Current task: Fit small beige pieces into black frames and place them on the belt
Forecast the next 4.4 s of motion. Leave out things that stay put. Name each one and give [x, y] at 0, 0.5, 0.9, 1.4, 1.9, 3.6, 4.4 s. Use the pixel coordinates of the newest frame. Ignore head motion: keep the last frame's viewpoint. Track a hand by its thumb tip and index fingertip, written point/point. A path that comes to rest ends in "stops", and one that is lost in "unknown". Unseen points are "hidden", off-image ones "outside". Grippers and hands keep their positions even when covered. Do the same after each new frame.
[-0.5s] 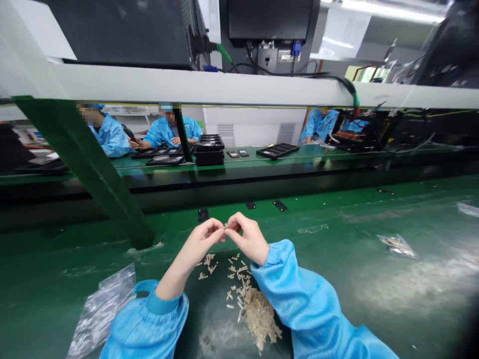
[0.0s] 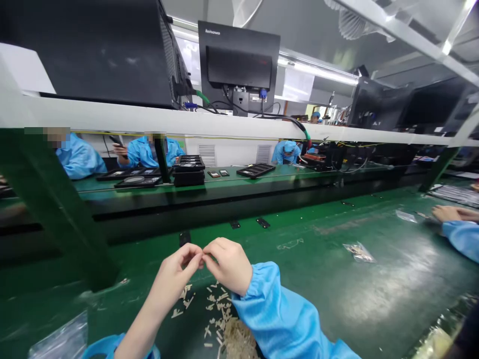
small beige piece: [203, 253] [203, 255] [202, 256] [204, 256] [202, 253] [199, 265] hidden
left hand: [203, 254]/[202, 261] [199, 257]/[201, 263] [199, 258]/[199, 265] [199, 260]/[201, 266] [194, 261]/[197, 267] [195, 264]/[194, 266] [178, 256]/[175, 264]
right hand: [204, 256]/[202, 259] [205, 255]/[200, 261] [206, 256]/[201, 261] [208, 255]/[204, 262] [214, 251]/[209, 261] [207, 259]/[204, 268] [214, 231]/[217, 226]

